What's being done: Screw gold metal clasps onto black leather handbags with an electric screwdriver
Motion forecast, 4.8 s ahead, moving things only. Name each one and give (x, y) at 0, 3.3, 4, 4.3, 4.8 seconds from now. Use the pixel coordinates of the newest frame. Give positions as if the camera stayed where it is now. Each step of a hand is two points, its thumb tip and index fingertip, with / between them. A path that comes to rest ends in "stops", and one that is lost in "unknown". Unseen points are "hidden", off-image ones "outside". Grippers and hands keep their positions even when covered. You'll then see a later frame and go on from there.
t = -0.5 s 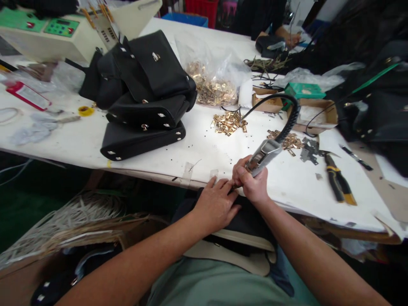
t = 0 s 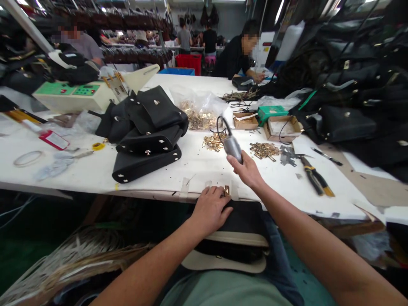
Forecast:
grey electric screwdriver: (233, 151) (236, 169) stops
black leather handbag: (158, 109) (157, 115) (177, 127) (227, 216) (235, 231)
left hand: (232, 209)/(232, 199) (153, 114)/(150, 120) (178, 127)/(179, 135) (207, 241)/(209, 251) (205, 183)/(204, 191)

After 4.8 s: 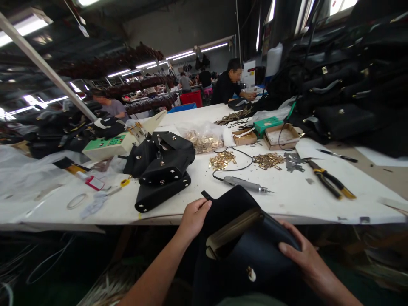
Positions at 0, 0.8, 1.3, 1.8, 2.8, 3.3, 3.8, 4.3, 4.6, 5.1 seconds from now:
black leather handbag: (245, 247) (258, 247) (254, 237) (230, 235) (241, 219) (242, 224) (243, 240) (242, 244) (240, 241) (239, 237)
gold metal clasp: hidden hidden hidden hidden (233, 159) (229, 165) (240, 180) (237, 191) stops
left hand: (212, 202)/(212, 209) (245, 202)/(248, 207) (242, 205)/(242, 209) (233, 206)/(229, 213) (231, 210)/(228, 211) (231, 207)/(230, 205) (236, 214)/(236, 213) (236, 202)/(239, 203) (235, 198)/(239, 199) (234, 196)/(237, 198)
right hand: (280, 241)/(273, 223) (248, 197)/(241, 191) (264, 200)/(266, 209) (292, 196)/(291, 197) (235, 162)/(234, 159) (234, 169)/(231, 171) (240, 183)/(240, 175) (240, 195)/(236, 190) (240, 198)/(238, 197) (236, 194)/(236, 191)

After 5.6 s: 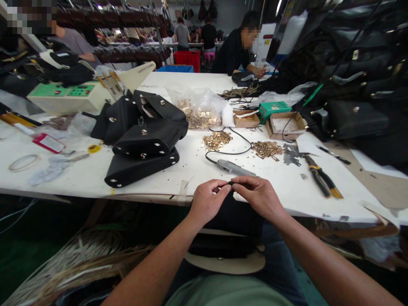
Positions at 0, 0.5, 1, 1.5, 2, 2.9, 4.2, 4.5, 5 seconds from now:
right hand: (232, 185)/(231, 183) (235, 183)/(233, 181) (235, 186)/(234, 183) (235, 187)/(237, 178) (236, 188)/(238, 178) (237, 190)/(237, 180) (240, 192)/(237, 194) (237, 189)/(232, 190) (239, 188)/(233, 188)

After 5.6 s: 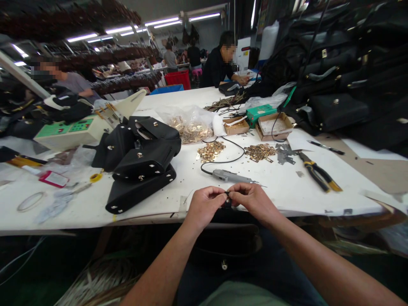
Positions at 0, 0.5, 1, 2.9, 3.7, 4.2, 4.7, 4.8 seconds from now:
black leather handbag: (226, 242) (227, 243) (227, 242) (226, 231) (237, 276) (232, 235) stops
gold metal clasp: (227, 194) (227, 192) (227, 190) (222, 213) (229, 215) (224, 190) stops
left hand: (228, 195)/(228, 196) (228, 196)/(227, 193) (229, 193)/(226, 186) (225, 238)/(222, 228) (237, 238)/(231, 238) (223, 208)/(225, 198) stops
right hand: (231, 195)/(228, 197) (229, 194)/(227, 197) (229, 190)/(226, 186) (224, 213)/(225, 219) (229, 209)/(231, 212) (222, 187)/(224, 189) stops

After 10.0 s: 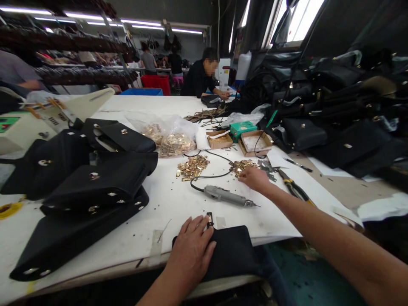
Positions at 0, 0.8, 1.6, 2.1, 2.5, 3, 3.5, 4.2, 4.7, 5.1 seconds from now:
black leather handbag: (223, 259) (223, 263) (226, 289) (224, 287) (222, 284) (222, 283) (223, 283) (222, 273) (226, 261) (225, 265)
gold clasp backing plate: hidden (232, 170) (211, 219) (212, 223) (210, 218) stops
left hand: (212, 243)/(216, 232) (213, 244)/(216, 234) (216, 245)/(217, 233) (216, 245)/(215, 231) (217, 245)/(215, 231) (217, 244)/(217, 230) (215, 244)/(215, 232) (216, 243)/(216, 222) stops
right hand: (240, 179)/(241, 180) (243, 179)/(236, 178) (210, 216)/(211, 218) (211, 216)/(211, 218) (213, 214)/(212, 218) (214, 213)/(213, 218) (214, 213)/(212, 218) (215, 213)/(213, 217) (221, 204)/(220, 201) (231, 197)/(231, 191)

